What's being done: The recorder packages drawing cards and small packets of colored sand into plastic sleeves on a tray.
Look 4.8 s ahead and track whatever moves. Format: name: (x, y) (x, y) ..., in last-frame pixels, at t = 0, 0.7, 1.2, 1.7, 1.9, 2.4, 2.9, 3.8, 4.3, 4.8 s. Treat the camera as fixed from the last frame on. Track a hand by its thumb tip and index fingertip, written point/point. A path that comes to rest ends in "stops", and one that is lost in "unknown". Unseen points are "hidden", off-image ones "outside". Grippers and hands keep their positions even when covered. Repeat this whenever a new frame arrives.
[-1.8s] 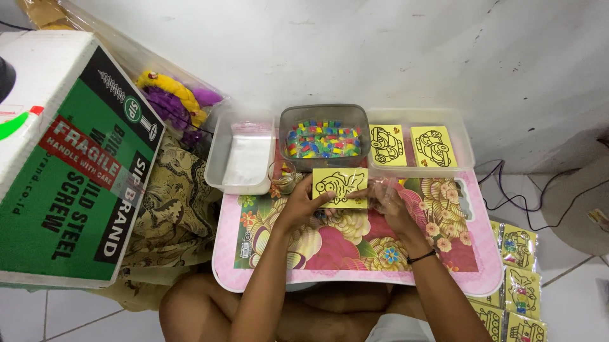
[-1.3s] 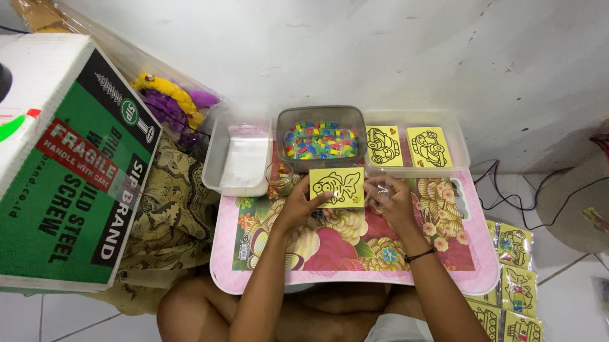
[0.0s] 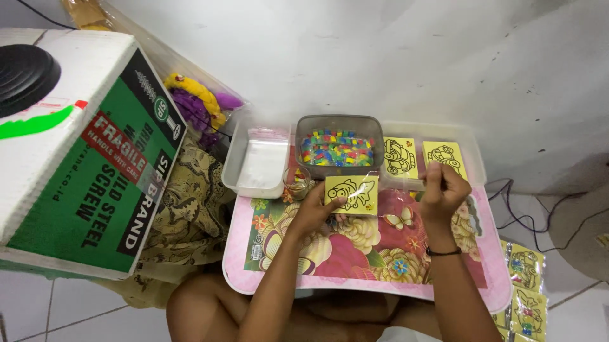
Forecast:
strip of colored sand packets: hidden hidden hidden (343, 156) (340, 157) (340, 158) (381, 178) (401, 193) (405, 202) (377, 200)
right hand: (436, 162)/(426, 178) (329, 156)/(323, 147) (332, 149)/(329, 152) (342, 168)/(337, 153) (347, 171)/(339, 156) (355, 170)/(348, 154) (394, 178)/(394, 164) (413, 194)/(415, 189) (421, 204)/(422, 199) (397, 205)/(395, 196)

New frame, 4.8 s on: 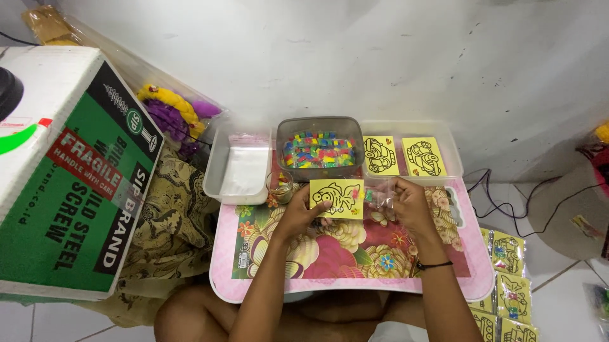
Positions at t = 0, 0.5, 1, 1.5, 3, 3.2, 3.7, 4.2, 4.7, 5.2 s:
strip of colored sand packets: (363, 195) (355, 197) (353, 202) (346, 190) (336, 196) (334, 196) (334, 196) (339, 192) (335, 189) (333, 186)
right hand: (383, 199)/(380, 190) (371, 202)/(378, 186) (363, 204)/(366, 190) (355, 189)/(361, 196) (348, 203)/(354, 194) (347, 202)/(356, 188) (344, 202)/(350, 199) (346, 200)/(350, 193) (368, 186)/(367, 193) (393, 182)/(390, 190)

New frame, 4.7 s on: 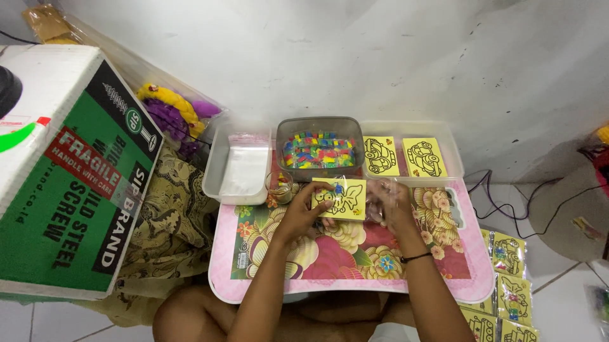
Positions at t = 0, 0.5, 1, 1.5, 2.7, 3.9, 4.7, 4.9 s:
strip of colored sand packets: (336, 189) (334, 186) (332, 184) (335, 187) (334, 213) (332, 211) (329, 207) (329, 206)
right hand: (369, 185)/(368, 193) (394, 182)/(391, 190) (384, 239)/(357, 225) (373, 229)/(353, 207) (363, 200)/(366, 199) (357, 205)/(355, 195) (348, 212)/(347, 194) (347, 211)/(347, 194)

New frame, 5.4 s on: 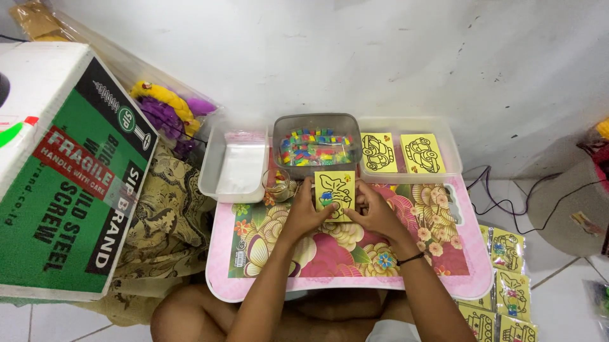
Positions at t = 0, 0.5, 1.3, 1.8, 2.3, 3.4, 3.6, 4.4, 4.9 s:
yellow fish drawing card in clear plastic sleeve: (335, 197) (335, 196) (335, 197) (336, 200) (336, 200) (337, 203) (338, 203) (338, 206) (341, 208)
strip of colored sand packets: (326, 199) (326, 199) (325, 199) (326, 208) (327, 208) (328, 209) (329, 209) (329, 215) (333, 216)
left hand: (337, 204)/(322, 180) (339, 202)/(323, 182) (339, 202)/(325, 182) (323, 191)/(321, 186) (329, 198)/(321, 181) (331, 197)/(322, 182) (330, 195)/(321, 179) (320, 190)/(320, 176) (320, 188)/(320, 190)
right hand: (344, 210)/(345, 187) (344, 211)/(343, 186) (351, 198)/(351, 198) (351, 199)/(352, 200) (350, 199)/(360, 183) (351, 196)/(356, 177) (353, 196)/(357, 172) (352, 198)/(351, 177) (356, 193)/(357, 188)

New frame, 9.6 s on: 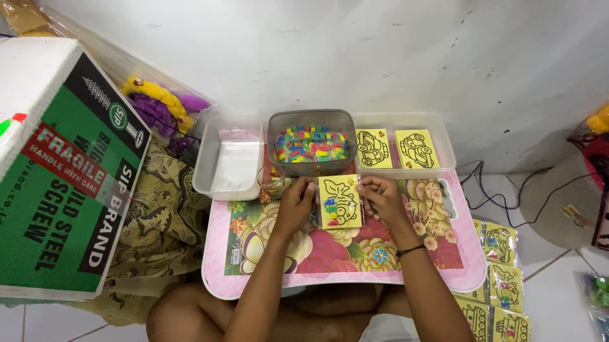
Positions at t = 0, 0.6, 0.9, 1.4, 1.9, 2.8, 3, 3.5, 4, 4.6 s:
yellow fish drawing card in clear plastic sleeve: (340, 201) (362, 202) (438, 205) (571, 263) (561, 301) (516, 320) (519, 318) (513, 313) (511, 311) (527, 318)
strip of colored sand packets: (331, 211) (353, 211) (426, 212) (555, 265) (549, 302) (512, 325) (516, 324) hidden hidden (520, 324)
left hand: (313, 184)/(318, 183) (318, 185)/(323, 181) (327, 185)/(329, 180) (342, 191)/(341, 184) (334, 191)/(334, 185) (326, 188)/(326, 183) (325, 187)/(326, 183) (326, 187)/(326, 184) (327, 187)/(329, 185) (332, 186)/(331, 184)
right hand: (358, 187)/(357, 189) (381, 191)/(379, 191) (463, 199)/(461, 199) (602, 259)/(595, 257) (588, 301)/(584, 298) (535, 313)/(539, 311) (529, 315)/(542, 307) (497, 316)/(518, 297) (497, 315)/(514, 296) (528, 299)/(545, 288)

